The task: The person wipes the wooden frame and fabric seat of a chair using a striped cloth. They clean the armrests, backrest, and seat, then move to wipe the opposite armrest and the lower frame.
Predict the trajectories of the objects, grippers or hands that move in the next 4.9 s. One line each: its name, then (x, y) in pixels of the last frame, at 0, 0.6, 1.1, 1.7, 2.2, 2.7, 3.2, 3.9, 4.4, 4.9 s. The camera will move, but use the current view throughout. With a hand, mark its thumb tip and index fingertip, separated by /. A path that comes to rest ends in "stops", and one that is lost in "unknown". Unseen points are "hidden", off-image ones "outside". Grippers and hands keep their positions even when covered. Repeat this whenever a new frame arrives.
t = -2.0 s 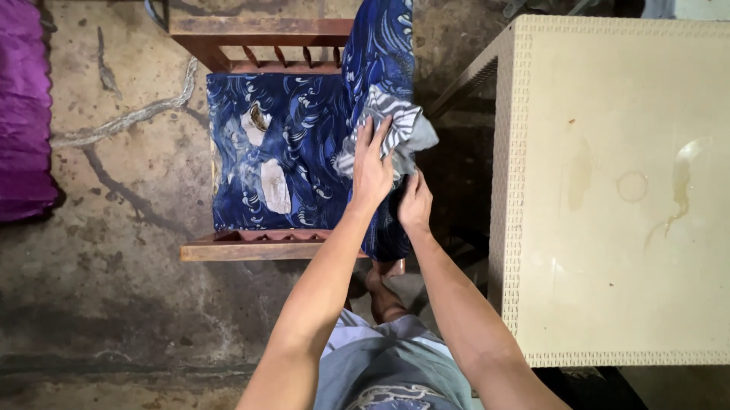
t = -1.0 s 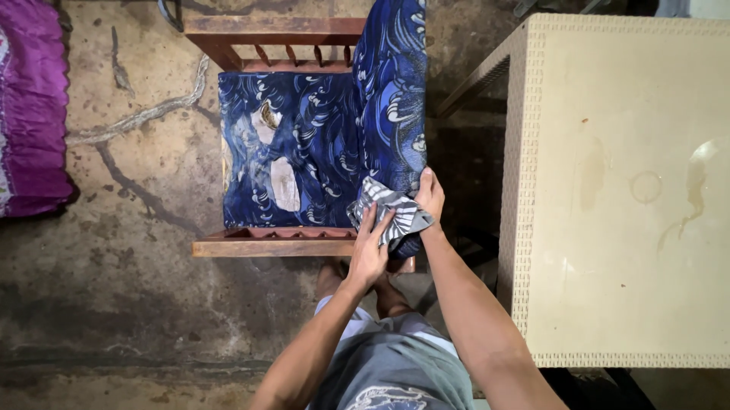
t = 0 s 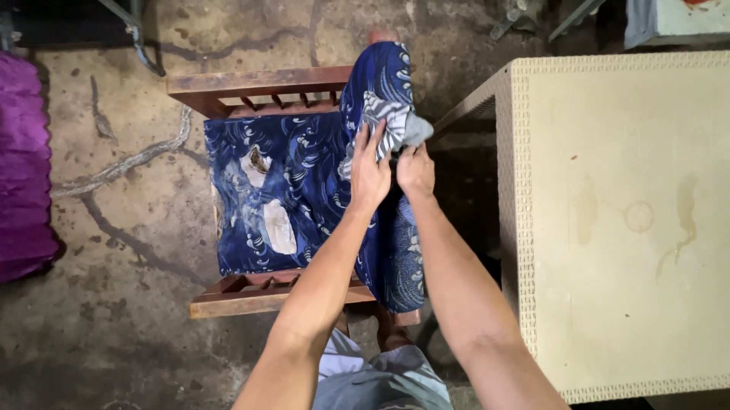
gray and white striped cloth: (388, 125) (392, 49) (387, 83) (383, 133) (387, 63) (380, 103) (366, 179) (373, 173) (380, 134) (365, 215)
left hand: (387, 153)/(382, 119) (388, 75)/(385, 32) (398, 115)/(414, 96) (388, 153)/(385, 139) (398, 75)/(395, 54) (379, 127)/(378, 102) (361, 199)/(358, 183) (381, 180)/(370, 162) (379, 163)/(372, 129) (361, 239)/(361, 213)

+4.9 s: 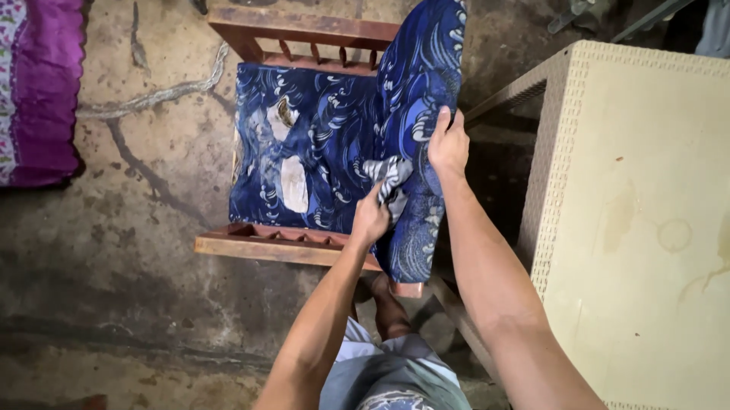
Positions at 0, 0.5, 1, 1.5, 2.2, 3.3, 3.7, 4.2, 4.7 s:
gray and white striped cloth: (390, 179) (392, 234) (435, 237) (391, 229) (372, 189) (358, 31) (378, 40) outside (404, 22)
left hand: (381, 202)/(386, 176) (388, 260)/(391, 230) (439, 272)/(431, 236) (347, 228)/(357, 211) (354, 187)/(355, 129) (359, 54)/(350, 37) (386, 51)/(380, 15) (437, 43)/outside (411, 73)/(432, 30)
right hand: (447, 109)/(453, 108) (434, 166)/(452, 148) (453, 233)/(450, 206) (435, 218)/(424, 211) (385, 186)/(382, 179) (433, 66)/(471, 41) (431, 63)/(469, 46) stops

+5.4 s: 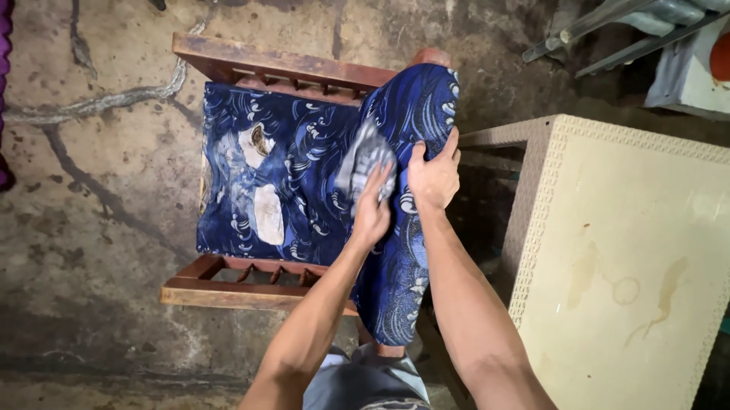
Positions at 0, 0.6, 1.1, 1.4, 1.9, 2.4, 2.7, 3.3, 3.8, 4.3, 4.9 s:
gray and white striped cloth: (367, 162) (386, 82) (359, 175) (358, 196) (368, 242) (350, 296) (327, 337) outside outside outside outside
left hand: (378, 203)/(390, 164) (396, 117)/(416, 77) (362, 216)/(371, 176) (362, 232)/(372, 199) (364, 279)/(389, 247) (328, 316)/(351, 302) (298, 352)/(319, 335) outside outside outside outside
right hand: (419, 144)/(458, 128) (421, 141)/(461, 125) (419, 144)/(460, 128) (419, 146)/(460, 129) (416, 167)/(454, 143) (401, 270)/(407, 244) (353, 355)/(348, 322) outside outside outside outside

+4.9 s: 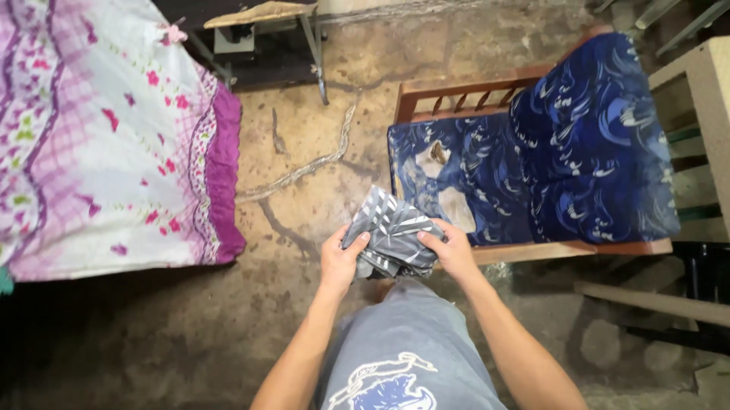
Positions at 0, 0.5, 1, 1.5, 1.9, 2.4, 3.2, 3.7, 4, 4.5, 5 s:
gray and white striped cloth: (394, 233) (383, 143) (356, 39) outside outside outside outside outside outside outside (571, 93)
left hand: (368, 235)/(364, 224) (357, 134)/(358, 130) (338, 21)/(342, 23) outside outside outside outside outside outside outside (630, 87)/(645, 105)
right hand: (420, 235)/(416, 227) (405, 143)/(402, 140) (378, 50)/(374, 50) outside outside outside outside outside outside outside (580, 69)/(556, 83)

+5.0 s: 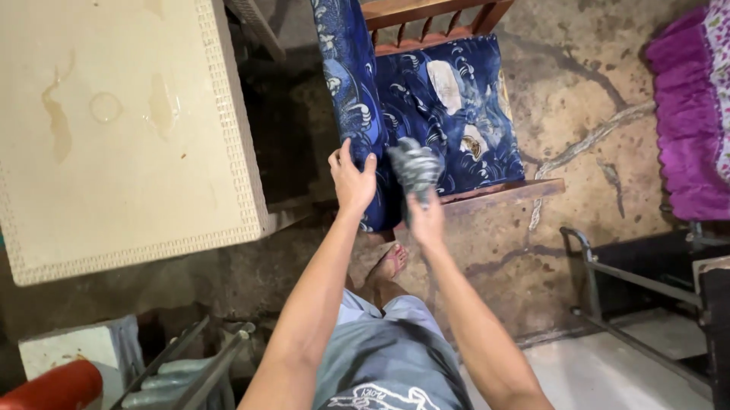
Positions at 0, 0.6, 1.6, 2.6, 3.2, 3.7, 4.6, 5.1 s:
gray and white striped cloth: (415, 167) (391, 164) (393, 159) (393, 158) (391, 131) (402, 159) (403, 154) (394, 159)
left hand: (373, 157)/(348, 140) (361, 124)/(327, 109) stops
right hand: (411, 194)/(426, 184) (372, 177)/(392, 157) (390, 175)/(386, 177) (390, 177)/(393, 183) (393, 145)/(394, 135) (405, 174)/(404, 169) (402, 168)/(403, 163) (391, 176)/(392, 176)

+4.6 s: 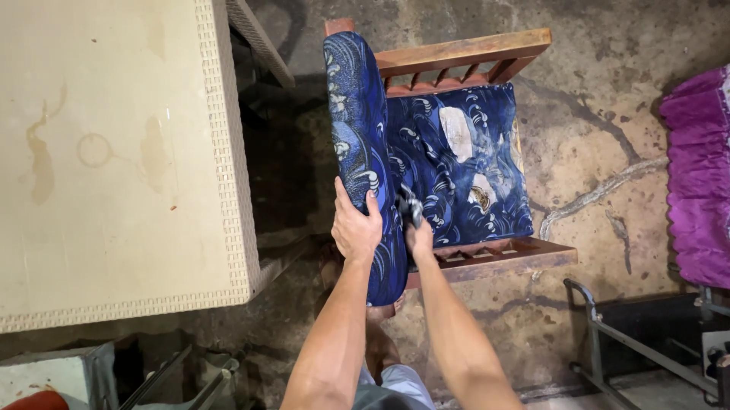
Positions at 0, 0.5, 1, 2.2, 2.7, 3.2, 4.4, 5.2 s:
gray and white striped cloth: (411, 206) (403, 224) (406, 192) (399, 179) (412, 205) (416, 224) (397, 302) (368, 359)
left hand: (371, 192)/(333, 176) (372, 194)/(334, 178) (373, 192)/(334, 175) (376, 192)/(335, 176) (377, 193)/(336, 176) (378, 195)/(335, 176) (366, 290)/(351, 272) (359, 369)/(357, 352)
right hand: (409, 221)/(410, 214) (398, 243)/(400, 241) (400, 197)/(403, 198) (394, 192)/(397, 189) (410, 217)/(411, 219) (414, 239)/(415, 234) (385, 331)/(389, 316) outside/(363, 384)

